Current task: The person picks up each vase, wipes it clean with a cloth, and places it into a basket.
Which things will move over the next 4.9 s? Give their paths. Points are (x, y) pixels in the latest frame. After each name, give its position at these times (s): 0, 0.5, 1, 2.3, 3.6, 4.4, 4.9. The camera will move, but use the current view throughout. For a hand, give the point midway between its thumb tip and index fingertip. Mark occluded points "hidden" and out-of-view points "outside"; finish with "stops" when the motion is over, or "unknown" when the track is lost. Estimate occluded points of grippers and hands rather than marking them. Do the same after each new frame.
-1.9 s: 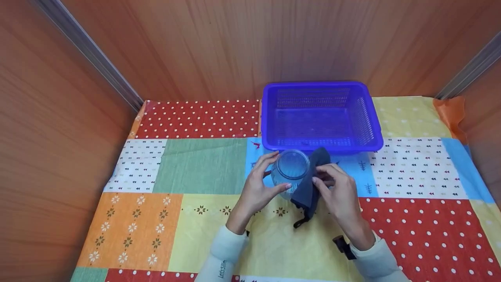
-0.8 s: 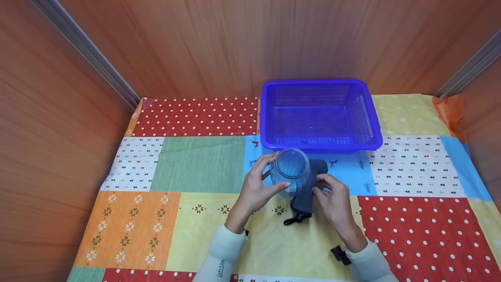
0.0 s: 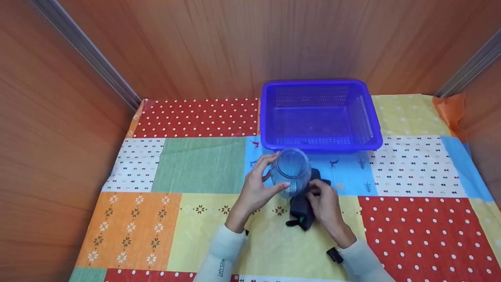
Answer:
dark gray cloth: (304, 202) (308, 191) (310, 185) (306, 197) (308, 192) (309, 186) (310, 188)
right hand: (304, 190) (310, 183) (309, 173) (308, 186) (311, 183) (310, 175) (311, 178)

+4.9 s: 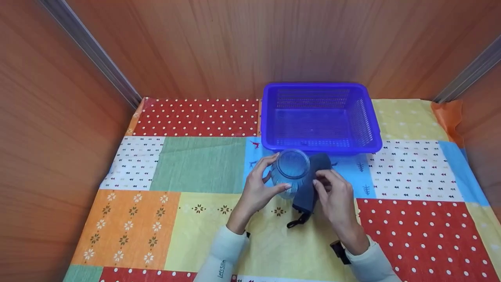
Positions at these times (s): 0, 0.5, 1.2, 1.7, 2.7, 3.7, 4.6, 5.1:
dark gray cloth: (309, 189) (304, 201) (301, 205) (305, 200) (306, 188) (306, 194) (307, 195) (310, 186)
right hand: (311, 179) (308, 188) (301, 192) (307, 188) (308, 177) (309, 186) (310, 185) (310, 174)

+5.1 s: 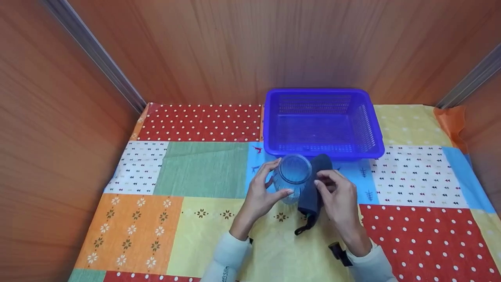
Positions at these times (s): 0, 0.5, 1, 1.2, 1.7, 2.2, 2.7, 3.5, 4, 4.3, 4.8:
dark gray cloth: (312, 192) (311, 191) (311, 196) (307, 204) (305, 209) (304, 208) (310, 197) (311, 192) (311, 193) (308, 200) (304, 209)
right hand: (312, 179) (312, 180) (313, 187) (310, 191) (304, 196) (305, 196) (314, 188) (312, 180) (315, 184) (313, 190) (304, 198)

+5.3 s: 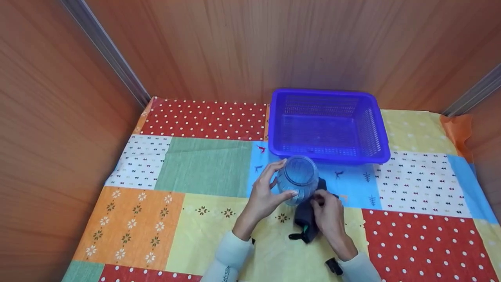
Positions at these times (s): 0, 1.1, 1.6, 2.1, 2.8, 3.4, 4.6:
dark gray cloth: (307, 211) (313, 194) stops
right hand: (308, 198) (317, 185) stops

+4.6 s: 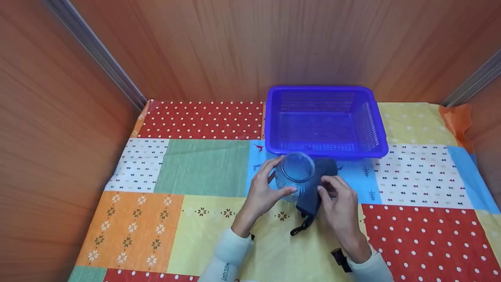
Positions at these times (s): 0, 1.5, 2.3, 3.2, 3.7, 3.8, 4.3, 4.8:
dark gray cloth: (312, 193) (308, 205) (313, 192) (313, 193) (308, 203) (307, 204) (307, 204) (313, 195)
right hand: (316, 184) (310, 193) (315, 180) (316, 186) (309, 194) (308, 195) (309, 194) (316, 186)

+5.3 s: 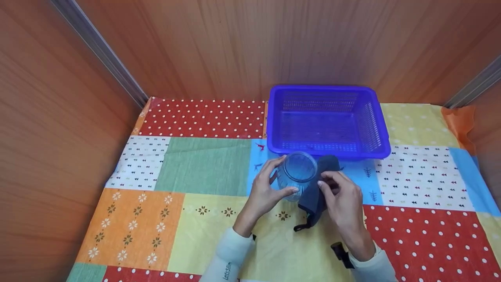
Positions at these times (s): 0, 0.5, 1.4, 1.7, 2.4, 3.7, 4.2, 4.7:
dark gray cloth: (314, 191) (314, 190) (308, 205) (306, 206) (313, 199) (314, 195) (309, 204) (306, 206)
right hand: (316, 179) (317, 181) (309, 195) (307, 195) (316, 189) (317, 187) (310, 194) (307, 195)

